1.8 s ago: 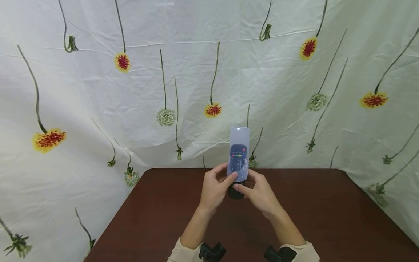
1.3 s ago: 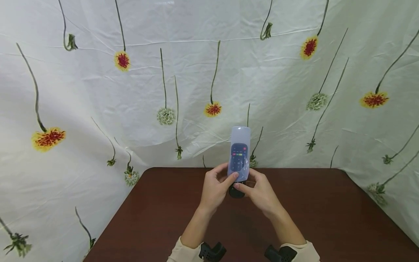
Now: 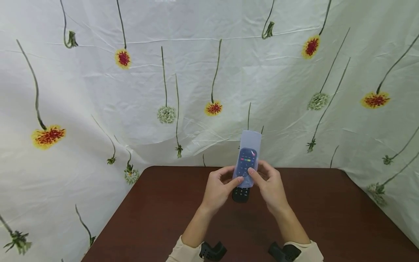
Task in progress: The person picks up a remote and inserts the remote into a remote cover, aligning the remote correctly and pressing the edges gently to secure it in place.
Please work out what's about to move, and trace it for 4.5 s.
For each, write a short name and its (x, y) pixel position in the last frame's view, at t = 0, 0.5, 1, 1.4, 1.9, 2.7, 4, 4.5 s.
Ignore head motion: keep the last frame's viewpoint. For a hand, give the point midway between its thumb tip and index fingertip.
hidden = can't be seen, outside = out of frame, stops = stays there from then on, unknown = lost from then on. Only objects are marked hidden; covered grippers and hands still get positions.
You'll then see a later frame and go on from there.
black remote control: (244, 175) (248, 174) (253, 169) (253, 169) stops
translucent silicone remote cover: (247, 159) (251, 157) (258, 153) (257, 153) (257, 154) (253, 155) stops
left hand: (235, 172) (238, 175) (240, 189) stops
right hand: (240, 165) (244, 164) (250, 160) (249, 161) (247, 162) (245, 162) stops

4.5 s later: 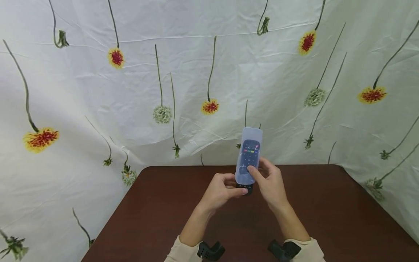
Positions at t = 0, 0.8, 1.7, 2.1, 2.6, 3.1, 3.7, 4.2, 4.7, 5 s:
black remote control: (247, 167) (241, 174) (229, 168) (231, 168) (232, 167) (233, 168) (234, 167) (234, 167) (235, 169) (243, 173)
translucent silicone remote cover: (249, 156) (239, 164) (227, 157) (229, 158) (231, 158) (233, 159) (235, 160) (235, 161) (236, 164) (243, 167)
left hand: (239, 185) (228, 169) (217, 162) (220, 163) (222, 163) (224, 166) (226, 168) (226, 168) (227, 170) (233, 175)
right hand: (240, 162) (232, 167) (220, 183) (220, 183) (221, 183) (222, 184) (223, 183) (223, 183) (231, 168) (237, 165)

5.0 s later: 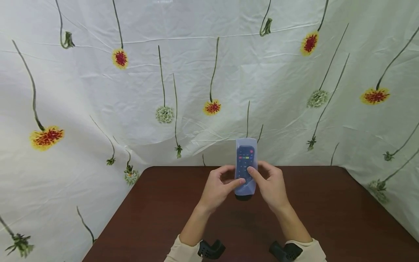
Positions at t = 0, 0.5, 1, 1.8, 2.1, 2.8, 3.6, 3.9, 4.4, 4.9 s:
black remote control: (245, 172) (252, 167) (252, 165) (251, 165) (251, 165) (235, 174) (230, 168) (231, 167) (231, 165) (237, 169)
translucent silicone remote cover: (245, 167) (253, 161) (254, 160) (251, 162) (252, 162) (235, 170) (230, 165) (230, 164) (231, 164) (237, 168)
left hand: (235, 175) (242, 188) (241, 187) (239, 188) (238, 184) (223, 167) (218, 163) (220, 163) (222, 165) (227, 168)
right hand: (240, 165) (248, 160) (246, 160) (243, 161) (243, 162) (227, 173) (219, 190) (219, 189) (220, 187) (230, 171)

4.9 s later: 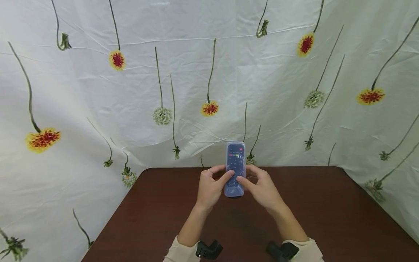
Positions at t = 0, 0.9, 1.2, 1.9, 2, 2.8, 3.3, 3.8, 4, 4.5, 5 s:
black remote control: (235, 170) (245, 162) (244, 161) (244, 163) (244, 163) (236, 173) stops
translucent silicone remote cover: (235, 169) (245, 160) (244, 161) (244, 162) (244, 162) (236, 173) (234, 171) (234, 173) (234, 173) (235, 174) (235, 176)
left hand: (225, 168) (237, 183) (235, 180) (235, 181) (232, 180) (224, 173) (221, 172) (221, 172) (221, 173) (224, 176) (221, 167)
right hand: (228, 172) (237, 165) (236, 166) (235, 167) (236, 167) (228, 176) (231, 170) (233, 171) (231, 173) stops

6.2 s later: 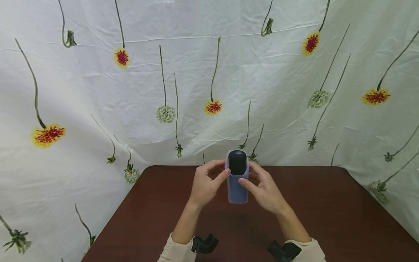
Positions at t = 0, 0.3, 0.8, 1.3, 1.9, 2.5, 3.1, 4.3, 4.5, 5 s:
black remote control: (238, 175) (235, 176) (235, 179) (231, 180) (236, 175) (238, 175) (234, 174) (242, 184) stops
translucent silicone remote cover: (238, 178) (236, 179) (236, 181) (233, 181) (236, 176) (237, 176) (234, 176) (241, 186) stops
left hand: (221, 165) (218, 165) (217, 166) (210, 163) (215, 164) (222, 166) (222, 166) (231, 177) stops
right hand: (229, 170) (227, 173) (226, 176) (223, 180) (233, 175) (229, 174) (236, 166) (240, 176) (239, 174) (243, 168)

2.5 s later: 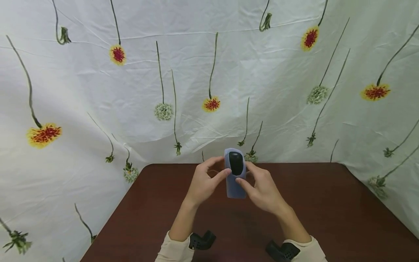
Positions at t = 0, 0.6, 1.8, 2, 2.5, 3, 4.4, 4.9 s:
black remote control: (236, 172) (232, 172) (241, 182) (240, 183) (242, 182) (246, 183) (238, 179) (237, 175)
translucent silicone remote cover: (236, 174) (232, 174) (239, 184) (239, 185) (241, 184) (245, 185) (237, 180) (237, 176)
left hand: (221, 164) (220, 164) (229, 175) (229, 175) (230, 174) (236, 176) (228, 169) (225, 164)
right hand: (228, 172) (235, 164) (239, 174) (238, 172) (242, 166) (247, 161) (238, 166) (238, 163)

